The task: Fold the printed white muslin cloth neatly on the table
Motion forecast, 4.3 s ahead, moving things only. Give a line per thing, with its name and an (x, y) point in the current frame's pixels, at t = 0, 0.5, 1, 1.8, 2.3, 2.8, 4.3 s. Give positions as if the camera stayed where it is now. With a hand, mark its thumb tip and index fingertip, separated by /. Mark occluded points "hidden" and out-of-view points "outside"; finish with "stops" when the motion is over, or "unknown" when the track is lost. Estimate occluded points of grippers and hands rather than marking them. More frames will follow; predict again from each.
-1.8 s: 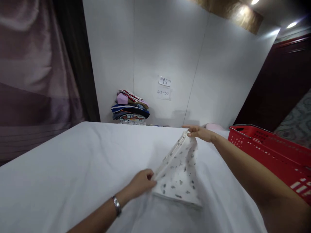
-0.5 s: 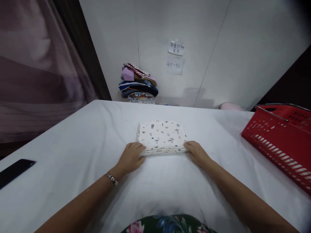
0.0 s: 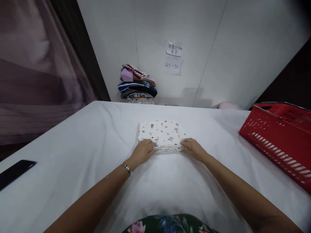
left hand: (156, 149)/(157, 147) (156, 145)/(154, 151) (155, 146)/(155, 149) (156, 149)/(157, 149) (153, 151)/(154, 151) (159, 147)/(158, 150) (134, 151)/(136, 152)

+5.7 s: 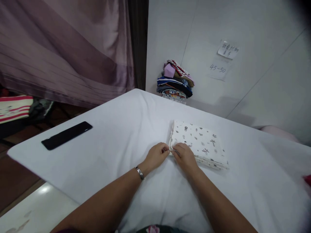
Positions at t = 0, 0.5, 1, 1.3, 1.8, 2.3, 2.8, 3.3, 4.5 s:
right hand: (173, 151)/(171, 150) (174, 150)/(172, 151) (173, 153)/(171, 149) (174, 150)/(173, 151) (175, 152)/(172, 151) (171, 156)/(171, 151) (173, 153)/(172, 152) (172, 155)/(170, 150) (231, 167)/(225, 162)

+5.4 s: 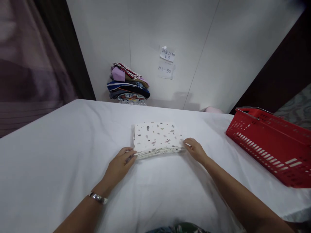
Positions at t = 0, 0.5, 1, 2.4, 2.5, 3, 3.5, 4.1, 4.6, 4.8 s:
left hand: (135, 157)/(137, 154) (135, 157)/(137, 155) (135, 157)/(137, 154) (156, 147)/(154, 139) (156, 148)/(154, 140) (154, 133)/(149, 127) (151, 134)/(146, 128) (150, 130)/(142, 125) stops
right hand: (185, 145)/(182, 144) (182, 144)/(180, 147) (183, 149)/(179, 149) (165, 138)/(163, 131) (166, 133)/(167, 127) (167, 135)/(168, 130) (159, 129)/(160, 123) (158, 131)/(160, 125) (162, 129)/(164, 124) (168, 131)/(170, 124)

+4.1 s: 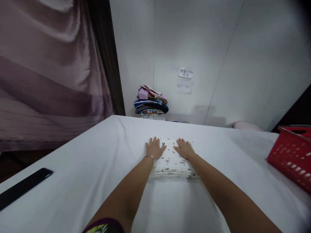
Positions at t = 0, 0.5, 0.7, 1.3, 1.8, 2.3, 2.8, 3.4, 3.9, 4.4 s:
white printed muslin cloth: (171, 157) (172, 156) (174, 158) (173, 156) (186, 181) (181, 181) (180, 181) (182, 183) (182, 189) (180, 170)
left hand: (165, 145)/(159, 139) (165, 145)/(159, 139) (165, 145)/(159, 139) (156, 151)/(149, 148) (161, 173)/(150, 164) (154, 180)/(148, 169) (154, 181)/(150, 171) (154, 181)/(150, 171) (151, 171)/(148, 163) (161, 141)/(159, 136)
right hand: (174, 147)/(177, 140) (178, 145)/(181, 139) (185, 148)/(187, 140) (198, 158)/(202, 154) (215, 191)/(217, 178) (172, 182)/(172, 164) (155, 170)/(157, 156) (184, 161)/(185, 152) (197, 169)/(200, 169) (201, 168)/(201, 166)

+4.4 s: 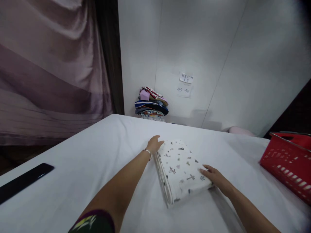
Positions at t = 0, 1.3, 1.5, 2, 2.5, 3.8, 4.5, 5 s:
left hand: (163, 141)/(161, 137) (156, 157)/(158, 159) (157, 158)/(158, 159) (157, 158)/(159, 160) (159, 158)/(160, 160) (159, 159)/(160, 162) (159, 156)/(161, 161) (159, 156)/(160, 161)
right hand: (201, 168)/(200, 166) (160, 162)/(161, 159) (162, 161)/(161, 160) (163, 159)/(162, 160) (163, 158)/(163, 160) (163, 160)/(161, 161) (159, 145)/(157, 146) (158, 144)/(156, 145)

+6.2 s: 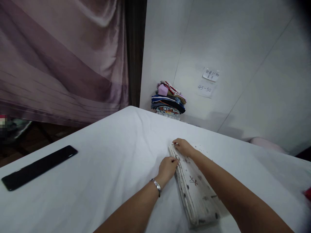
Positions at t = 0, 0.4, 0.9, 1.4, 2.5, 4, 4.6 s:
right hand: (177, 146)/(172, 144) (177, 146)/(172, 145) (178, 147)/(172, 145) (178, 145)/(173, 143) (174, 146)/(170, 146) (190, 187)/(186, 187) (189, 205)/(185, 199)

